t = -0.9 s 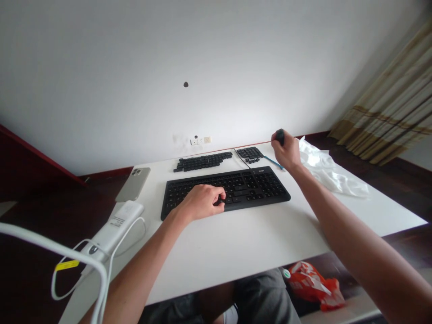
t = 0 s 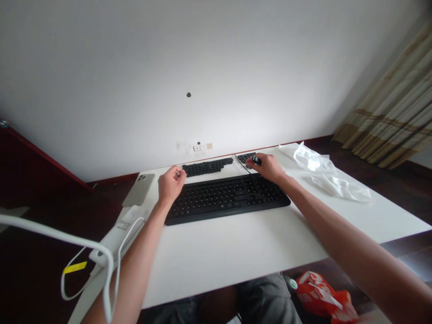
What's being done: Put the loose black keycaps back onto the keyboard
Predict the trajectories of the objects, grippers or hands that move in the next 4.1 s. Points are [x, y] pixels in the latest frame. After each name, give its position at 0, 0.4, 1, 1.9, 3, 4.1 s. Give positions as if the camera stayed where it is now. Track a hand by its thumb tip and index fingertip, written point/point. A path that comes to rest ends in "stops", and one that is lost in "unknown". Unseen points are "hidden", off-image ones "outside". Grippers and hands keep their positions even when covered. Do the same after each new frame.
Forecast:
black-handled prying tool: [255, 161] [247, 157] [234, 158] [235, 173] [233, 176] [231, 174]
left hand: [184, 172]/[183, 178] [169, 172]/[170, 177] [168, 174]/[170, 178] [171, 174]/[172, 178] stops
right hand: [248, 163]/[248, 163] [240, 159]/[241, 160] [232, 161]/[233, 162] [243, 186]/[239, 185] [242, 190]/[239, 187] [241, 189]/[236, 181]

